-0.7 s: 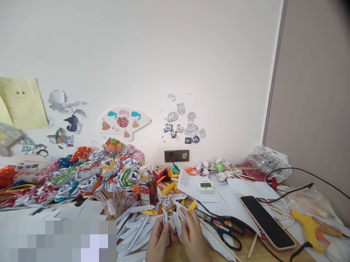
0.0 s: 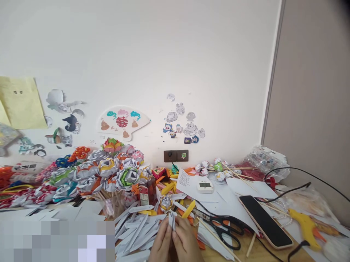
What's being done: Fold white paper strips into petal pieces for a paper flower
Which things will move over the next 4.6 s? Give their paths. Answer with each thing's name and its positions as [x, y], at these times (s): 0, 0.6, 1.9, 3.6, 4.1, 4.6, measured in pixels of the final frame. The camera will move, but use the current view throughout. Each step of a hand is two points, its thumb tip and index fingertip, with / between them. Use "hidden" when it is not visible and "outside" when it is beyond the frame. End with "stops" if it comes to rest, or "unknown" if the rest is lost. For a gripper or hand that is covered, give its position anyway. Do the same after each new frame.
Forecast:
bundle of folded white paper strips: [171, 221] [171, 223] [168, 230] hidden [161, 228] [158, 226]
folded yellow paper strip: [189, 210] [189, 210] [189, 210] [178, 229] [169, 226] [167, 225]
right hand: [173, 231]/[166, 224] [171, 232]/[168, 225] [171, 243]/[169, 239] [186, 219]/[179, 216] [180, 229]/[172, 227] [176, 232]/[169, 226]

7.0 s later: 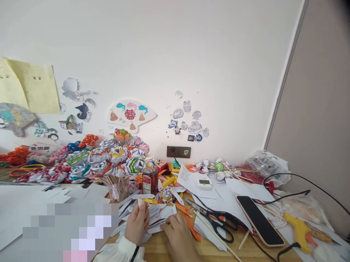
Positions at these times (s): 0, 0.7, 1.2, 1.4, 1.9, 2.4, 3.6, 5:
bundle of folded white paper strips: [140, 205] [148, 210] [153, 215] [151, 215] [150, 214] [152, 213] [162, 224] [145, 203]
folded white paper strip: [156, 229] [167, 214] [167, 224] [165, 225] [162, 222] [165, 220] hidden hidden
right hand: [166, 231]/[159, 228] [174, 219]/[169, 215] [171, 229]/[164, 222] [168, 228]/[165, 224] [169, 228]/[163, 228] [170, 225]/[169, 228] [168, 229]/[166, 235] [165, 238]/[157, 233]

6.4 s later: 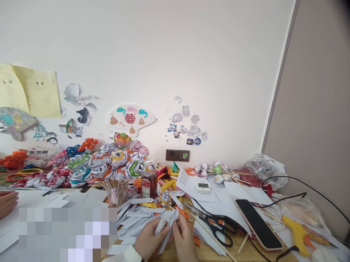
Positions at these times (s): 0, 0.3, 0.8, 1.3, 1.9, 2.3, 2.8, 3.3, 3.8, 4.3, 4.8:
bundle of folded white paper strips: [164, 225] [165, 229] [144, 205] [137, 203] [136, 202] [138, 202] [155, 219] [139, 206] [145, 208] [156, 217] [159, 219]
left hand: [171, 225]/[169, 232] [175, 231]/[171, 233] [151, 202]/[150, 213] [144, 198]/[143, 208] [143, 198]/[142, 206] [144, 199]/[143, 209] [161, 211]/[159, 218] [147, 201]/[147, 212] [153, 206]/[152, 216] [161, 215]/[161, 217] [164, 216]/[165, 218]
right hand: [173, 221]/[169, 218] [176, 219]/[175, 212] [163, 230]/[156, 219] [152, 240]/[153, 230] [154, 234]/[156, 234] [157, 235]/[156, 234] [163, 220]/[157, 216] [153, 242]/[152, 236] [168, 216]/[163, 212] [165, 219]/[161, 211] [163, 218]/[165, 210]

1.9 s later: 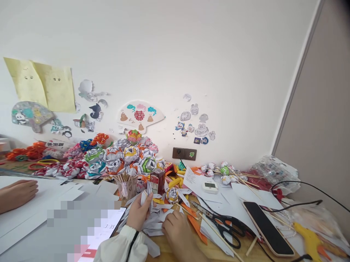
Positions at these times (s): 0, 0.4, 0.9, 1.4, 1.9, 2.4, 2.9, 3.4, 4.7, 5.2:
bundle of folded white paper strips: [147, 196] [148, 197] [164, 214] [148, 200] [154, 203] [165, 212] [168, 214] [162, 213] [165, 220] [167, 220]
left hand: [153, 193]/[152, 201] [154, 194]/[152, 203] [169, 207]/[167, 213] [156, 196]/[156, 206] [162, 201]/[161, 210] [170, 210]/[169, 212] [174, 212]/[173, 214] [169, 205]/[166, 213] [172, 210]/[172, 222] [171, 212]/[174, 223]
right hand: [162, 228]/[164, 228] [165, 229]/[164, 228] [172, 215]/[166, 211] [161, 235]/[160, 230] [176, 212]/[172, 207] [174, 215]/[169, 206] [172, 213]/[173, 206] [160, 239]/[171, 199] [173, 219]/[174, 195] [167, 243]/[173, 195]

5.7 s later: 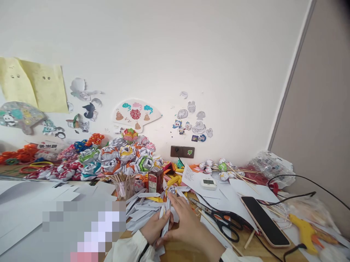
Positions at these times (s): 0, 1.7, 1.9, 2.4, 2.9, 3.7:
bundle of folded white paper strips: [166, 218] [169, 229] [171, 221] [172, 220] [173, 214] [175, 210]
right hand: [164, 244]/[170, 194] [169, 222]/[169, 218] [174, 211]/[173, 210] [171, 207]/[172, 206] [172, 206]/[173, 206] [177, 202]/[178, 201]

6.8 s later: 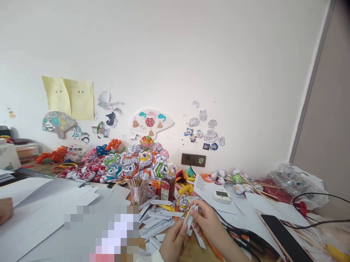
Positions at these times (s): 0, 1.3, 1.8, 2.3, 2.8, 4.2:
bundle of folded white paper strips: [190, 219] [192, 220] [188, 224] [169, 204] [161, 201] [169, 213]
left hand: [188, 223]/[192, 231] [191, 229]/[196, 235] [186, 220]/[193, 231] [170, 203]/[174, 207] [161, 197]/[167, 202] [175, 211]/[173, 219]
right hand: [189, 208]/[189, 210] [193, 206]/[193, 211] [186, 219]/[185, 222] [191, 206]/[187, 212] outside/[164, 253] [179, 236]/[172, 219]

